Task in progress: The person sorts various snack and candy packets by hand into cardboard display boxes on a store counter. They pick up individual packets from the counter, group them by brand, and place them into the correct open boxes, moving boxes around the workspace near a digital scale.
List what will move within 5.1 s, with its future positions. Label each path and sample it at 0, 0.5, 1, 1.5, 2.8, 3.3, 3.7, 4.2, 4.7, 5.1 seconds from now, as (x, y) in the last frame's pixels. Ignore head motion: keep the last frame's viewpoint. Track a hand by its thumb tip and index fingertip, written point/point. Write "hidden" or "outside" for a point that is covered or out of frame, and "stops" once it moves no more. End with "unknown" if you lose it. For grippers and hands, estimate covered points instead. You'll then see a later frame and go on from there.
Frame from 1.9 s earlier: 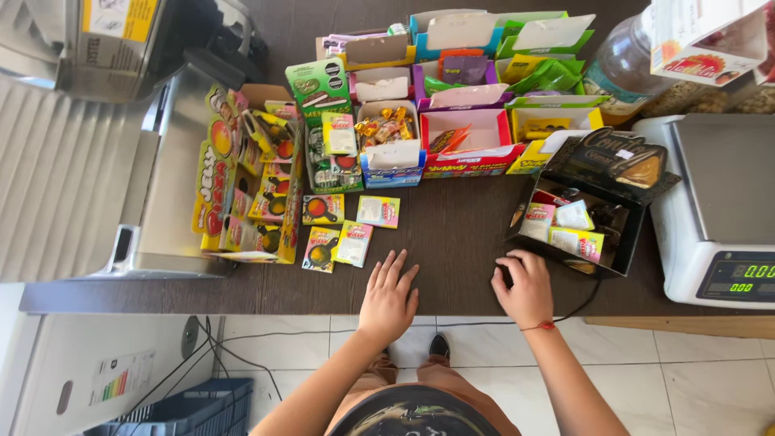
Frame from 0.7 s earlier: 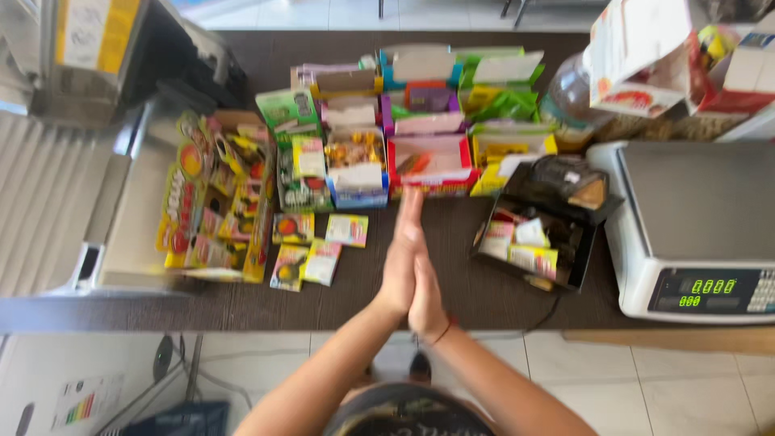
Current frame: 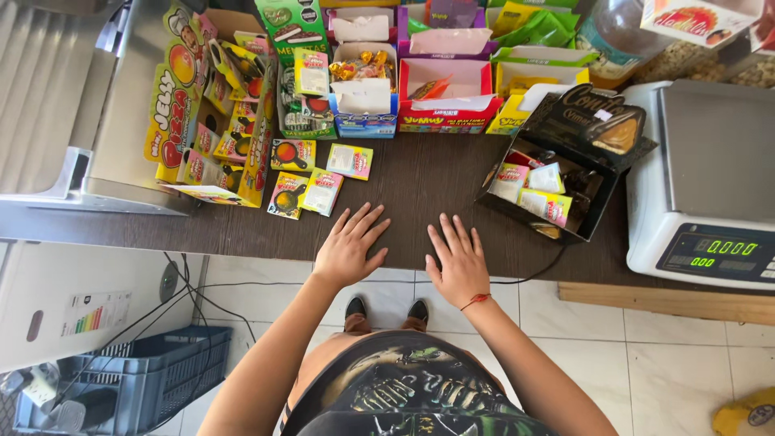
red Yummy Dino display box: (446, 97) (446, 97) (446, 97) (446, 97) (449, 157) (454, 157) (437, 123) (450, 109) (466, 125) (473, 134)
bunch of orange Yummy packets: (430, 90) (430, 90) (430, 90) (430, 90) (447, 186) (411, 143) (374, 190) (377, 173) (396, 182) (385, 191)
left hand: (387, 252)/(390, 220) (387, 253)/(390, 222) (375, 239)/(382, 223) (360, 155)/(338, 116) (439, 187)/(437, 153) (400, 125)/(396, 122) (367, 176)/(364, 169) (398, 210)/(396, 177) (416, 217)/(415, 185) (367, 170)/(358, 154)
right hand: (427, 257)/(429, 226) (446, 240)/(436, 232) (441, 223)/(431, 219) (444, 116)/(444, 80) (486, 159)/(517, 121) (481, 143)/(505, 92) (473, 114)/(483, 69) (425, 169)/(438, 129) (467, 184)/(454, 165) (483, 191)/(468, 176)

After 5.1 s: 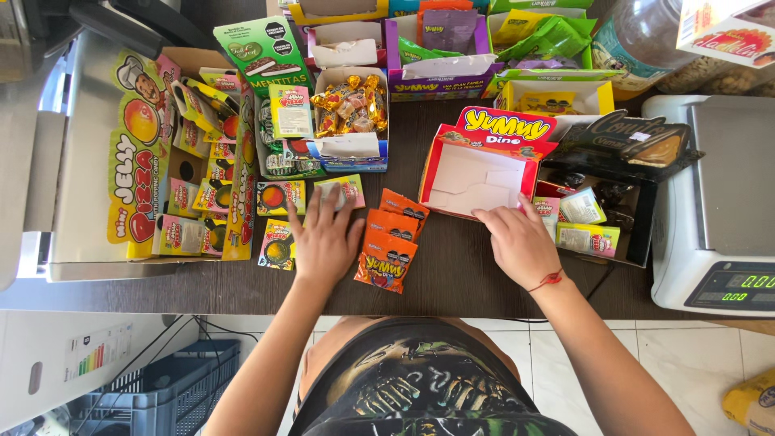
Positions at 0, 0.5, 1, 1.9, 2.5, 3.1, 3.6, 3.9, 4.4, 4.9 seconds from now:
red Yummy Dino display box: (481, 167) (444, 152) (447, 148) (453, 139) (454, 148) (462, 162) (457, 161) (458, 161) (457, 200) (460, 207)
bunch of orange Yummy packets: (391, 242) (391, 242) (391, 242) (391, 242) (391, 242) (391, 242) (395, 242) (395, 243) (358, 227) (377, 225)
small jelly pizza packet: (341, 191) (323, 207) stops
left hand: (364, 219)/(354, 199) (333, 226)/(322, 210) (341, 223)/(314, 218) (478, 190)/(487, 162) (477, 213)/(463, 174) (433, 232)/(451, 207) (403, 246)/(365, 205) (396, 236)/(372, 208) (357, 225)/(333, 206) (380, 224)/(355, 189)
right hand: (494, 230)/(477, 214) (458, 219)/(441, 204) (460, 212)/(441, 198) (508, 187)/(506, 163) (531, 216)/(524, 190) (467, 225)/(463, 206) (473, 218)/(461, 212) (474, 216)/(463, 210) (477, 247)/(470, 243) (518, 171)/(512, 146)

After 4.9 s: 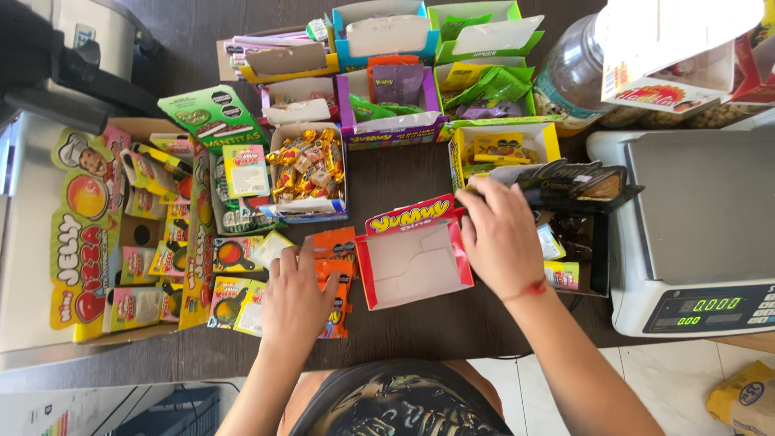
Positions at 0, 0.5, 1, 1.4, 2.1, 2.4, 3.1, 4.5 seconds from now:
yellow Yummy display box: (504, 153) (506, 159) (506, 178) (523, 163) (530, 204) (566, 251) (656, 301) (767, 342)
black Conito display box: (569, 228) (569, 228) (569, 228) (569, 228) (569, 228) (560, 225) (544, 221) (737, 179)
left hand: (336, 277)/(310, 243) (441, 189)/(448, 164) (465, 162)/(460, 161) (465, 123)/(466, 125) (438, 242)/(451, 181) (503, 326)/(490, 249) (508, 262)/(482, 227) (692, 202)/(683, 162)
right hand: (465, 218)/(457, 195) (495, 186)/(494, 186) (499, 203)/(499, 205) (509, 200)/(502, 198) (560, 289)/(533, 236) (621, 306)/(589, 273) outside/(735, 291) outside

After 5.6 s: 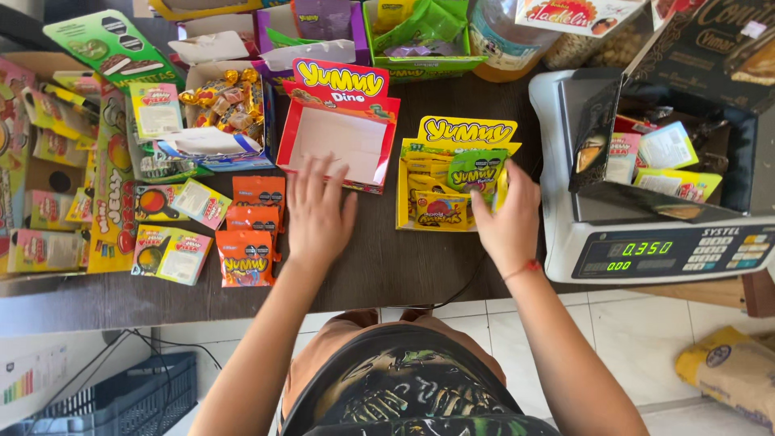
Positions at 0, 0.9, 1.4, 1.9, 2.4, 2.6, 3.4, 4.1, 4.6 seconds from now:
red Yummy Dino display box: (339, 131) (328, 126) (328, 126) (328, 126) (328, 126) (328, 126) (328, 126) (342, 114) (297, 96)
yellow Yummy display box: (455, 182) (452, 164) (453, 174) (437, 213) (415, 217) (423, 203) (459, 150) stops
bunch of yellow and green Yummy packets: (455, 188) (458, 177) (467, 184) (441, 151) (268, 193) (281, 230) (354, 233) (349, 248) (349, 248)
left hand: (357, 196)/(350, 172) (440, 214)/(441, 150) (464, 202)/(474, 164) (446, 162)/(422, 129) (281, 199)/(245, 184) (293, 232)/(262, 218) (365, 250)/(356, 206) (156, 169)/(114, 128) (158, 30)/(184, 17)
right hand: (478, 191)/(508, 162) (491, 177)/(484, 170) (511, 179)/(517, 155) (504, 167)/(501, 151) (477, 211)/(478, 176) (457, 197)/(468, 189) (372, 201)/(373, 164) (341, 167)/(326, 159) (312, 148)/(305, 138)

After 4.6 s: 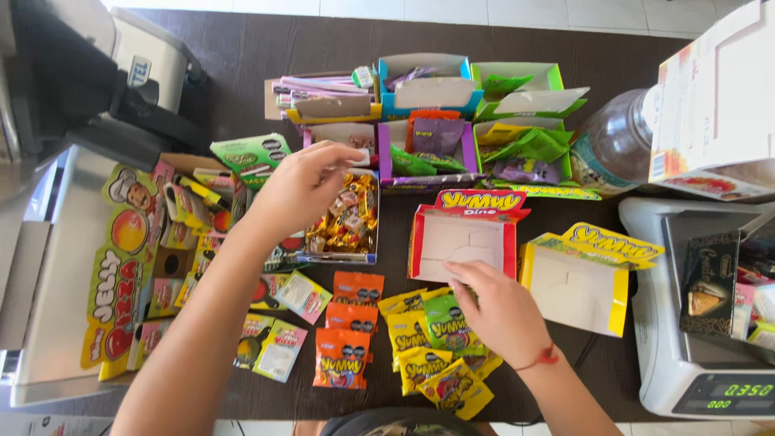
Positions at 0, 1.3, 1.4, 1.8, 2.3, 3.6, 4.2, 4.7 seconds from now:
red Yummy Dino display box: (466, 240) (466, 240) (466, 240) (466, 240) (466, 240) (465, 215) (478, 218) hidden
purple Yummy Moritas display box: (427, 154) (431, 169) (432, 168) (434, 161) (440, 181) (438, 173) (450, 132) (465, 212)
bunch of purple, green and orange packets: (430, 144) (442, 164) (443, 166) (435, 161) (454, 101) (404, 292) stops
left hand: (338, 171)/(363, 161) (445, 187)/(452, 127) (447, 183)/(452, 130) (438, 167)/(442, 156) (468, 89)/(441, 77) (400, 254)/(403, 223) (429, 129)/(430, 92) (505, 177)/(492, 205)
right hand: (459, 283)/(445, 267) (449, 213)/(438, 203) (450, 213)/(438, 203) (449, 206)/(440, 201) (445, 206)/(440, 195) (460, 273)/(457, 254) (471, 273)/(456, 252) (502, 283)/(530, 222)

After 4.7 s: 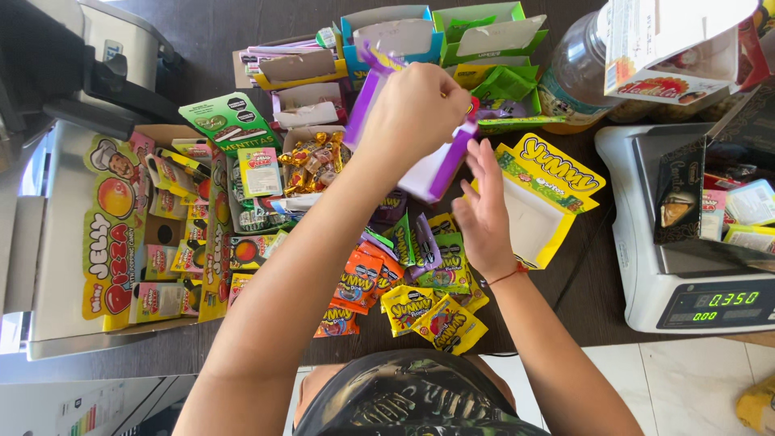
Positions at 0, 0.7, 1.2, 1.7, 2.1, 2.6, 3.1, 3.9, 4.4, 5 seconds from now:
red Yummy Dino display box: hidden hidden hidden hidden hidden (599, 246) (596, 241) (603, 240) (580, 231) (574, 225)
yellow Yummy display box: (535, 206) (535, 206) (535, 206) (535, 206) (535, 206) (535, 206) (566, 244) (585, 245) (571, 238) (565, 233)
purple Yummy Moritas display box: (412, 133) (417, 112) (417, 112) (466, 150) (609, 168) (645, 182) (645, 170) (648, 173) (628, 161) (637, 162)
green Yummy display box: (503, 97) (503, 97) (503, 97) (503, 97) (503, 97) (503, 97) (503, 97) (503, 97) (503, 97) (499, 115)
left hand: (448, 96)/(436, 123) (384, 63)/(391, 49) (408, 54)/(384, 87) (459, 124)/(422, 137) (574, 166)/(519, 141) (601, 184)/(551, 163) (580, 219)/(565, 158) (577, 230)/(559, 163) (561, 213)/(530, 172) (445, 143)/(452, 134)
right hand: (455, 198)/(481, 142) (410, 185)/(480, 136) (410, 186)/(463, 153) (490, 188)/(512, 183) (661, 223)/(640, 219) (695, 244)/(700, 212) (672, 247)/(669, 218) (681, 245)/(686, 215) (629, 251)/(643, 231) (461, 246)/(467, 218)

